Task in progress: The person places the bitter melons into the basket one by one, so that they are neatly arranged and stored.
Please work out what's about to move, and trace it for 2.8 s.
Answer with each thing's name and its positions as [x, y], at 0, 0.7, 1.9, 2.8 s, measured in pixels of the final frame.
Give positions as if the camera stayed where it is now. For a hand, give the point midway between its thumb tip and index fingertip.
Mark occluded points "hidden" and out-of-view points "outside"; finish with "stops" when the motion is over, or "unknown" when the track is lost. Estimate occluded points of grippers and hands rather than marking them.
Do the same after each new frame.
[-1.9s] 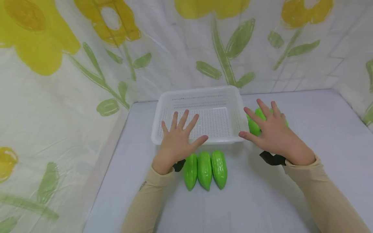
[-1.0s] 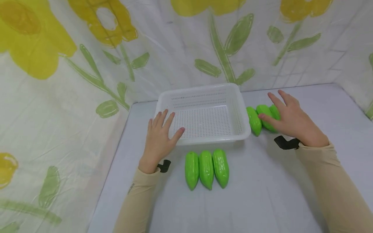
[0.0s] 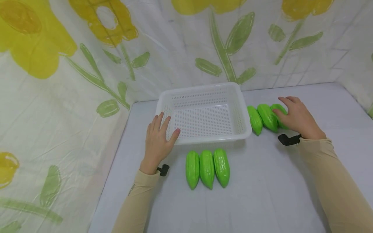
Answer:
green bitter melon: [281, 115] [280, 115] [281, 113] [263, 100]
right hand: [274, 103] [273, 107] [277, 103] [259, 91]

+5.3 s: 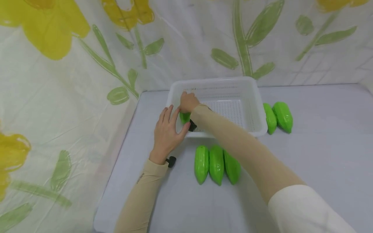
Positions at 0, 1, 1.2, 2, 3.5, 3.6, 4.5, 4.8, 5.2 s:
right hand: [180, 102] [183, 98] [184, 96] [194, 94] [225, 88] [227, 87] [262, 82] [271, 83] [276, 85]

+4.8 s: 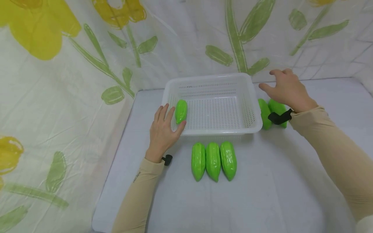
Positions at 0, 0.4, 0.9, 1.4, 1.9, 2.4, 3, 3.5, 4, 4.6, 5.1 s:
green bitter melon: [278, 112] [278, 112] [278, 112] [278, 112] [278, 111] [278, 111] [280, 106] [280, 99] [275, 91] [257, 87] [243, 89]
right hand: [265, 79] [270, 81] [273, 89] [272, 97] [270, 102] [270, 102] [273, 96] [274, 88] [269, 78] [250, 73] [237, 75]

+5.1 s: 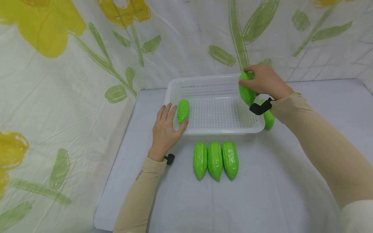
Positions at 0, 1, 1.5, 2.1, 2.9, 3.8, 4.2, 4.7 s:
green bitter melon: [247, 89] [215, 97] [206, 101] [197, 108] [194, 112] stops
right hand: [240, 75] [208, 86] [199, 91] [191, 100] [188, 105] [188, 104] [188, 100] [189, 98]

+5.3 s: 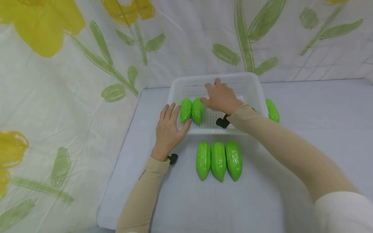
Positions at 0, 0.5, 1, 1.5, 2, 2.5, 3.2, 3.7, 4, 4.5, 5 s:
green bitter melon: [273, 113] [273, 113] [273, 113] [273, 113] [273, 113] [273, 115] [274, 115] [277, 110] [280, 108] [283, 95] [273, 89]
right hand: [202, 93] [217, 90] [245, 87] [270, 87] [265, 97] [259, 106] [264, 106] [269, 98] [272, 95] [275, 82] [264, 76]

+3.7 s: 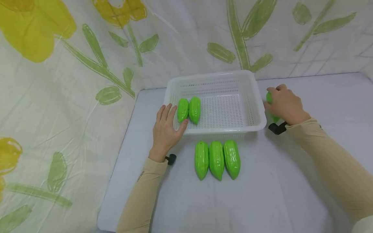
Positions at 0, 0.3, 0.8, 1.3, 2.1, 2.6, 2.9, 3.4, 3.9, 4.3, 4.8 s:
green bitter melon: [272, 107] [274, 104] [276, 91] [266, 85] [238, 84] [220, 92] [213, 96] [207, 104] [205, 109] stops
right hand: [265, 95] [268, 92] [270, 79] [259, 73] [231, 71] [212, 82] [206, 88] [200, 97] [199, 102] [197, 101] [197, 99]

